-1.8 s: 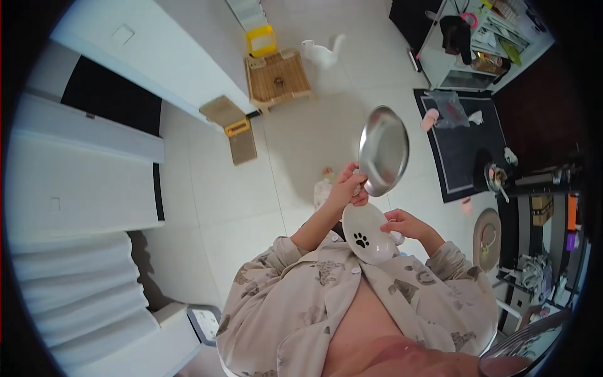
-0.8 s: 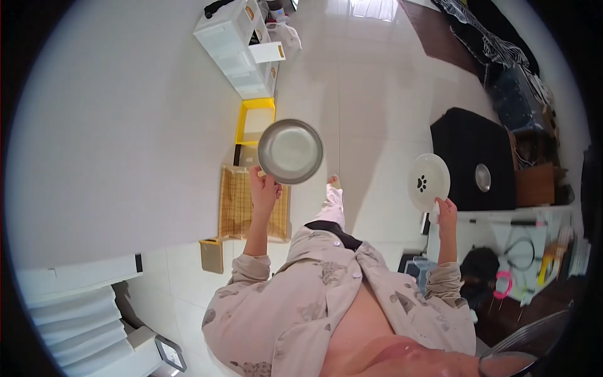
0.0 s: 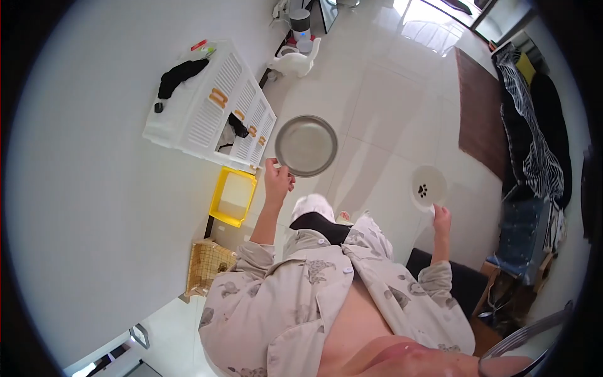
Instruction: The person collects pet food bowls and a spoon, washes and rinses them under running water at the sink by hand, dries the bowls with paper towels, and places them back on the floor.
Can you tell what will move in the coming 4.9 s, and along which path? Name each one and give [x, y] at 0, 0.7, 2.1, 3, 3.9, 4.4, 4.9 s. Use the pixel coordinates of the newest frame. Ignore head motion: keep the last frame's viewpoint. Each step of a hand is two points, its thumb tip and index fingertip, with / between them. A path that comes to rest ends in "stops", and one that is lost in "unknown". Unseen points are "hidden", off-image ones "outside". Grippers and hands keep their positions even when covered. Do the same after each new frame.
stainless steel pet bowl: [306, 146] [314, 17] [300, 38] stops
white paw-print bowl: [429, 188] [392, 24] [326, 32] [287, 48] [285, 50] [284, 46] [283, 43]
crumpled white paper towel: [277, 166] hidden hidden hidden [324, 57] hidden hidden
left hand: [286, 167]/[282, 162] [307, 24]/[304, 26] [302, 42]/[299, 44] [314, 53]/[309, 56] [324, 55]/[323, 58] [323, 57]/[321, 61] [333, 39]/[332, 42]
right hand: [434, 207]/[432, 208] [403, 29]/[407, 34] [333, 31]/[335, 32] [291, 46]/[294, 47] [297, 41]/[301, 41] [292, 50]/[289, 50] [316, 41]/[315, 42]

